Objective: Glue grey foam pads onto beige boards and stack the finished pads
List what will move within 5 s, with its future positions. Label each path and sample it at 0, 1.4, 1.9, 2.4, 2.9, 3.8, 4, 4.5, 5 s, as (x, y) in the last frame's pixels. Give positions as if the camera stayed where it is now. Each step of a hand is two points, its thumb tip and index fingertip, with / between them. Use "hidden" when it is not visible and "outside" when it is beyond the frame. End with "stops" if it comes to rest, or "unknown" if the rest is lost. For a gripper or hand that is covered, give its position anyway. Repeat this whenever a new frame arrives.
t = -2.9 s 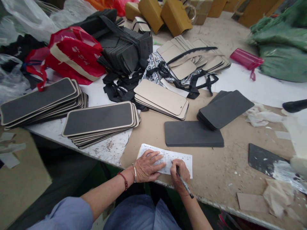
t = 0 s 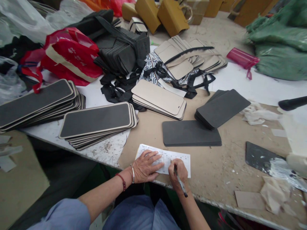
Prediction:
black pen: (181, 182) (183, 183) (183, 183) (183, 182) (188, 184) stops
right hand: (173, 164)/(171, 165) (175, 165)/(172, 166) (175, 165)/(172, 165) (175, 165)/(172, 165) (178, 165)/(176, 165) stops

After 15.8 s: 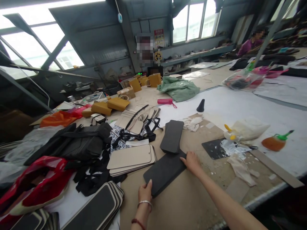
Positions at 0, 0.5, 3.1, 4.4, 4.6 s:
grey foam pad: (166, 171) (165, 173) (181, 185) (176, 185) (176, 185)
yellow-handled glue brush: hidden hidden (208, 165) (188, 185) (175, 203)
left hand: (151, 180)/(150, 184) (151, 182)/(152, 185) (159, 199)/(159, 206) (161, 217)/(163, 210) (158, 217)/(162, 211)
right hand: (182, 157)/(187, 156) (182, 159)/(187, 156) (209, 163)/(207, 163) (187, 186)/(187, 183) (175, 202)/(175, 200)

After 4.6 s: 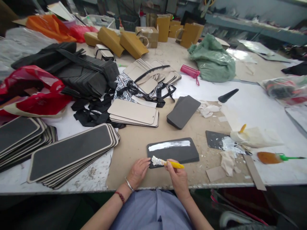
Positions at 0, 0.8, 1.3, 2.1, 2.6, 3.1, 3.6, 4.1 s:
grey foam pad: (173, 152) (173, 152) (172, 152) (180, 151) (186, 152) (186, 152) (180, 151) (178, 151)
yellow-handled glue brush: (167, 164) (184, 154) (183, 147) (218, 154) (222, 157) (217, 158) (198, 153) (199, 152)
left hand: (148, 166)/(152, 163) (151, 168)/(152, 164) (151, 167)/(152, 164) (165, 142)/(163, 135) (181, 127)/(176, 119) (179, 124)/(176, 119) (143, 149)/(143, 148) (149, 155)/(149, 150)
right hand: (169, 164)/(167, 161) (184, 154)/(183, 151) (185, 146)/(182, 146) (219, 150)/(215, 157) (225, 153)/(218, 156) (217, 149)/(214, 155) (199, 154)/(195, 153) (198, 153)/(196, 152)

